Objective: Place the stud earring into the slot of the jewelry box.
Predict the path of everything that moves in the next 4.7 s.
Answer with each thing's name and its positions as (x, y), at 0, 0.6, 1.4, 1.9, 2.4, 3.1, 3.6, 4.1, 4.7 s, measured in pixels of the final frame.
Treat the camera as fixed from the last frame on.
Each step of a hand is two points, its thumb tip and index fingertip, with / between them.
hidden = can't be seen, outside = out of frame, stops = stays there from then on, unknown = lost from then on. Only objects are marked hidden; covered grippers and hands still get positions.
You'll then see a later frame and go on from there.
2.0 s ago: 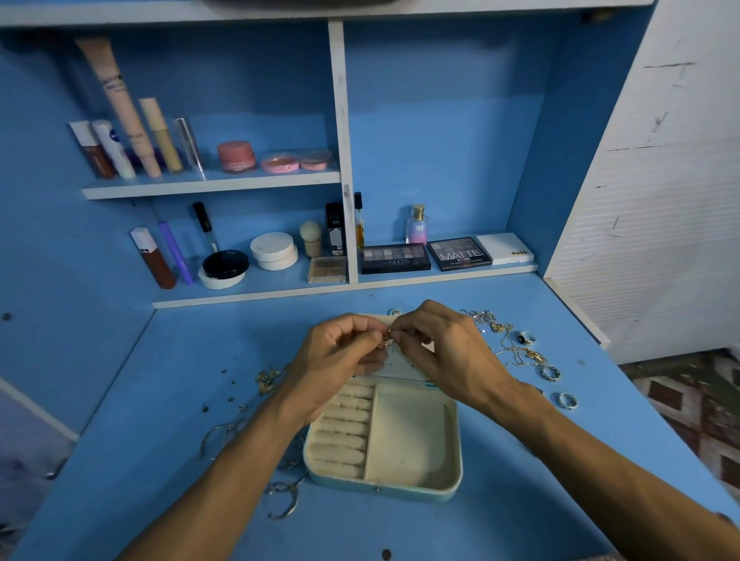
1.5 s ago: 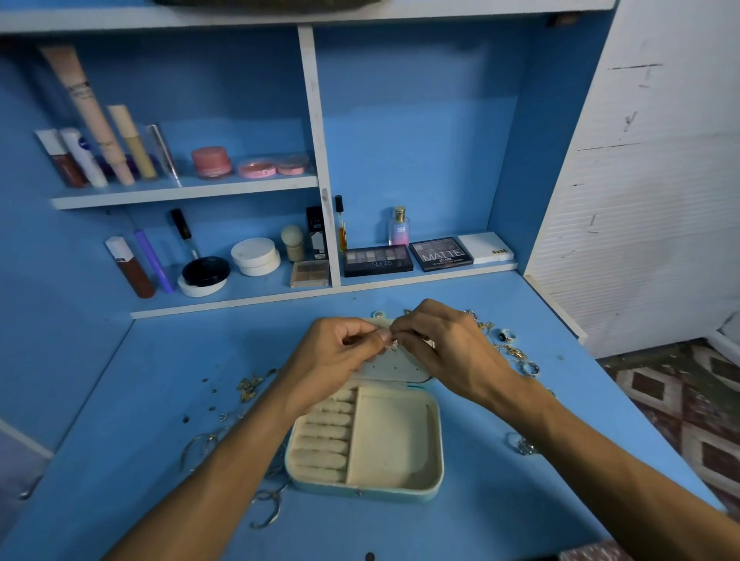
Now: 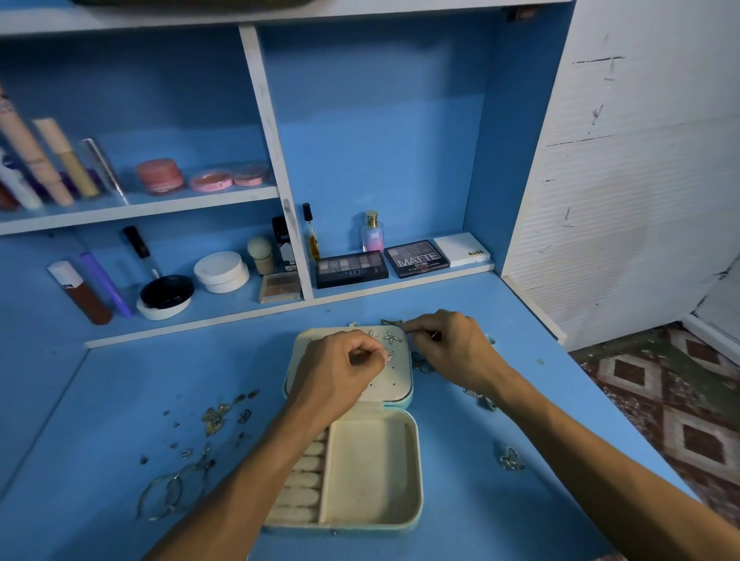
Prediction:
mint jewelry box with hinged earring panel: (353, 419) (369, 419) (371, 421) (361, 420) (367, 425) (349, 438) stops
butterfly stud earring: (387, 357) (394, 357) (394, 357) (392, 362) (394, 374) hidden hidden hidden hidden
left hand: (384, 354)/(386, 358) (388, 357)/(394, 361) (390, 347)/(380, 353) (388, 348)/(373, 312) (390, 359)/(372, 335) (381, 413)/(364, 418) stops
right hand: (420, 330)/(400, 331) (420, 318)/(399, 320) (416, 318)/(399, 324) (415, 322)/(401, 325) (419, 343)/(411, 346) (399, 398)/(391, 394) (399, 409)/(390, 404) stops

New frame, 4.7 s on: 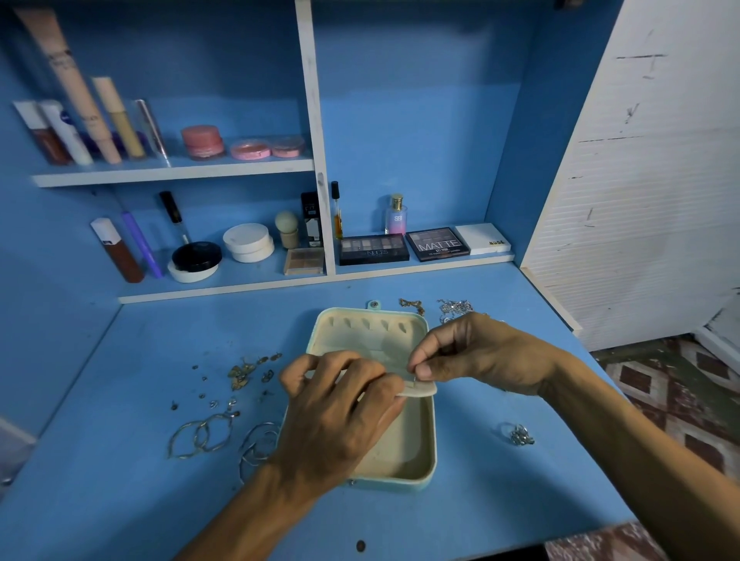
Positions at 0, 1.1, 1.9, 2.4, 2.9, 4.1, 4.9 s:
left hand: (401, 378)/(388, 379) (401, 377)/(388, 379) (401, 380)/(389, 383) (400, 379)/(389, 379) (399, 377)/(388, 378) (397, 397)/(377, 411) (415, 319)/(396, 281)
right hand: (424, 376)/(413, 371) (421, 373)/(412, 379) (421, 371)/(412, 381) (423, 376)/(413, 383) (421, 364)/(414, 374) (420, 401)/(415, 402) (439, 321)/(429, 323)

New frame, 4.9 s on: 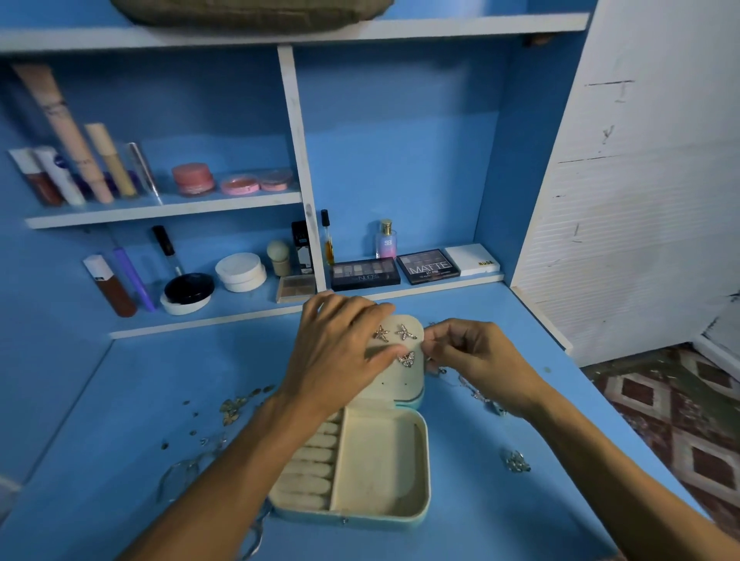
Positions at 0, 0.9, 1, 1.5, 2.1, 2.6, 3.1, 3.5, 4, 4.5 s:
butterfly stud earring: (229, 416) (229, 416) (229, 416) (229, 416) (229, 416) (231, 411) (233, 406) (234, 402) (208, 403) (149, 410)
left hand: (404, 346)/(385, 307) (410, 359)/(402, 353) (408, 359)/(403, 354) (374, 359)/(370, 352) (210, 426)/(216, 423) (239, 413)/(238, 412) (243, 413)/(239, 413) (219, 406)/(227, 400) (192, 405)/(209, 393) (150, 408)/(163, 404)
right hand: (429, 346)/(420, 349) (420, 346)/(416, 339) (419, 346)/(417, 339) (419, 346)/(416, 337) (356, 349)/(343, 349) (339, 357)/(326, 355) (333, 361)/(324, 359) (330, 367)/(317, 368) (291, 368)/(280, 371) (216, 392)/(207, 393)

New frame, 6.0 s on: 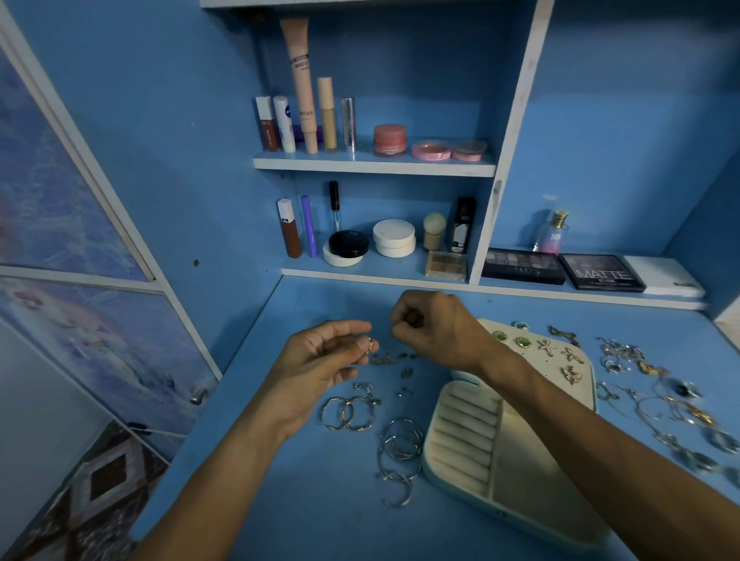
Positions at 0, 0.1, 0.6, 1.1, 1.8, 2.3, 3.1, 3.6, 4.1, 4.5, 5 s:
mint jewelry box with hinged earring panel: (515, 422) (515, 422) (515, 422) (515, 422) (515, 422) (521, 416) (550, 417) (553, 420) (556, 421) (561, 426) (554, 435)
butterfly stud earring: (372, 345) (386, 346) (506, 353) (545, 369) (547, 373) (543, 374) (560, 370) (557, 372) hidden hidden hidden
left hand: (364, 342)/(370, 325) (376, 341)/(384, 326) (505, 352)/(513, 347) (546, 359)/(553, 360) (554, 360)/(549, 367) (548, 359)/(545, 369) (570, 356)/(561, 360) (563, 362)/(554, 360) (568, 362)/(551, 357) (578, 376)/(556, 327) (556, 421)/(538, 411)
right hand: (396, 330)/(396, 330) (412, 329)/(409, 329) (536, 359)/(524, 345) (567, 364)/(553, 348) (584, 352)/(574, 348) (570, 337)/(557, 336) (583, 306)/(578, 307) (586, 310)/(578, 311) (586, 312)/(575, 311) (595, 341)/(578, 332) (584, 400)/(574, 399)

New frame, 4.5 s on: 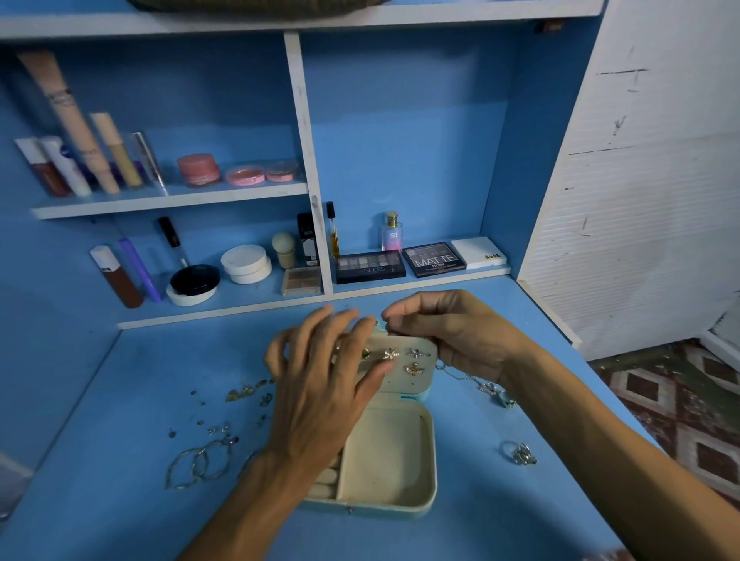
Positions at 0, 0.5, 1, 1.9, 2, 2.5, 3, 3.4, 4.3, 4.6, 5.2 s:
left hand: (391, 360)/(364, 321) (377, 406)/(355, 403) (377, 409)/(357, 406) (375, 407)/(357, 405) (373, 408)/(357, 407) (373, 409)/(357, 409) (372, 405)/(357, 409) (370, 407)/(355, 411) (373, 404)/(352, 407) stops
right hand: (396, 325)/(385, 321) (400, 379)/(391, 381) (393, 394)/(383, 396) (392, 392)/(383, 403) (392, 392)/(383, 404) (389, 397)/(382, 407) (393, 393)/(384, 405) (391, 397)/(383, 410) (357, 339)/(353, 340) (362, 346)/(357, 348) (401, 367)/(396, 372)

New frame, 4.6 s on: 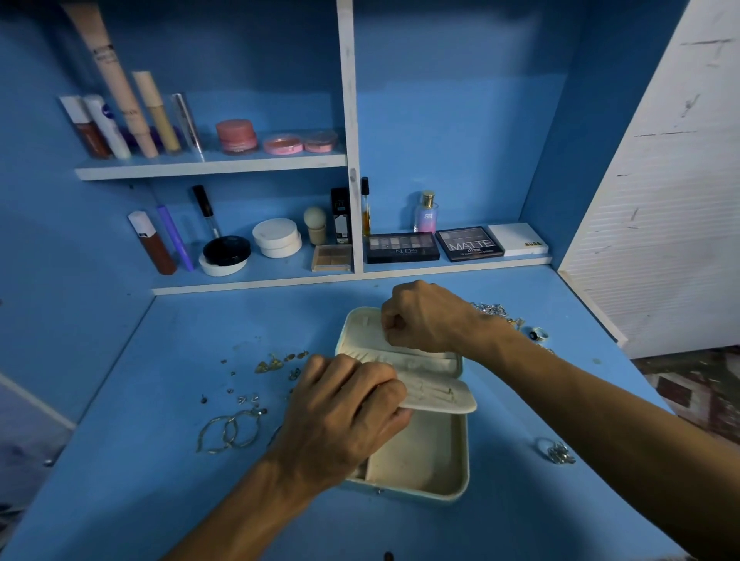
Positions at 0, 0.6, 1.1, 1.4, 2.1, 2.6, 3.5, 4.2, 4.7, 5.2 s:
butterfly stud earring: hidden hidden hidden hidden hidden hidden hidden (414, 398) (427, 349) (424, 334)
left hand: (408, 389)/(388, 390) (407, 385)/(388, 389) (410, 386)/(392, 388) (410, 388)/(393, 388) (410, 391)/(393, 391) (409, 385)/(393, 388) (405, 382)/(391, 384) (405, 372)/(386, 370) (423, 341)/(399, 309) (423, 310)/(411, 277)
right hand: (393, 328)/(388, 330) (437, 353)/(433, 357) (441, 375)/(426, 379) (439, 374)/(423, 379) (431, 383)/(420, 393) (423, 385)/(417, 389) (423, 381)/(420, 388) (420, 376)/(422, 386) (429, 316)/(418, 325) (458, 273)/(445, 289)

